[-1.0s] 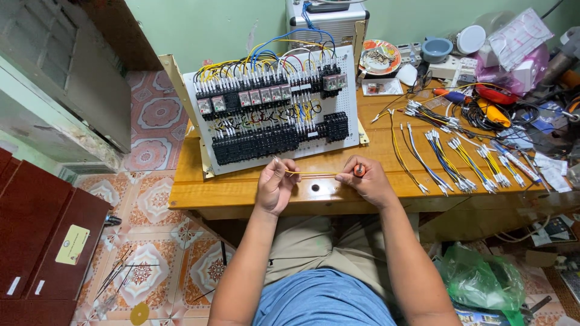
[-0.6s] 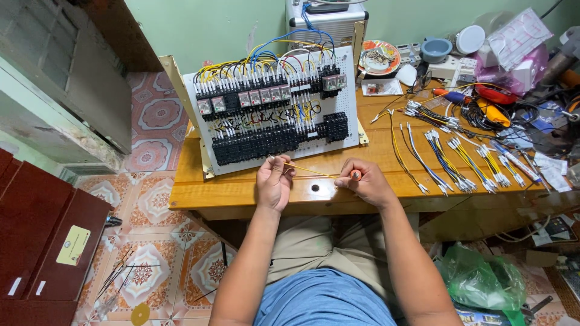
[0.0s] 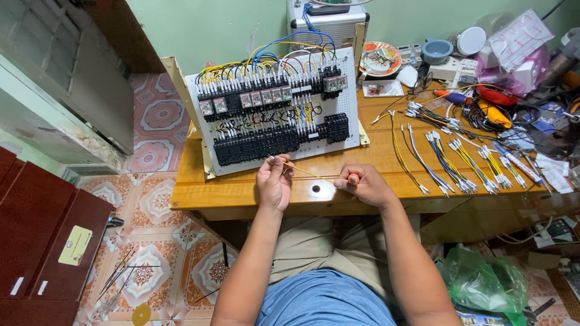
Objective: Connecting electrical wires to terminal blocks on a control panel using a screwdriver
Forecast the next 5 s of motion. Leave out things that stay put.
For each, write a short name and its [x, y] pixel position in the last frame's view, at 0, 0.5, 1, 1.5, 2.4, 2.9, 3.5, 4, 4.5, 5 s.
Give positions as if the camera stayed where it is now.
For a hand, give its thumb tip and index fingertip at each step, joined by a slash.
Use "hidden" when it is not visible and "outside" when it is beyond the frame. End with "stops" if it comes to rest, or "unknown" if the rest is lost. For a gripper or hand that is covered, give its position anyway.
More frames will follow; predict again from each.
yellow wire with white ends: [310, 174] [309, 172] [309, 172] [302, 168] stops
orange-handled screwdriver: [353, 179] [354, 177] [351, 179] [335, 175] [332, 169] stops
left hand: [278, 156]/[281, 160] [287, 156]/[287, 159] [300, 161]/[296, 163] [301, 160]/[297, 161] [309, 164]/[306, 164] [305, 168]/[309, 174] [302, 164]/[307, 173] [301, 162]/[302, 167] [310, 169]/[306, 166] [313, 171]/[308, 167]
right hand: [334, 186]/[341, 188] [335, 183]/[339, 186] [332, 184]/[336, 187] [319, 188]/[320, 185] [324, 175]/[327, 177] [325, 180]/[329, 182] [323, 186]/[328, 188] [323, 185]/[325, 187] [326, 179]/[328, 180] [328, 182]/[326, 181]

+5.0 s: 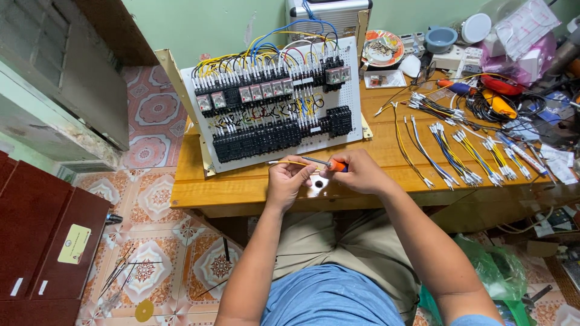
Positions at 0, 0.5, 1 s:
yellow wire with white ends: [303, 165] [303, 167] [318, 167]
orange-handled screwdriver: [334, 165] [332, 163] [347, 168]
left hand: [314, 167]/[309, 163] [317, 169]/[311, 164] [325, 175]/[319, 165]
right hand: [330, 178]/[328, 177] [330, 176]/[329, 175] [343, 181]/[340, 178]

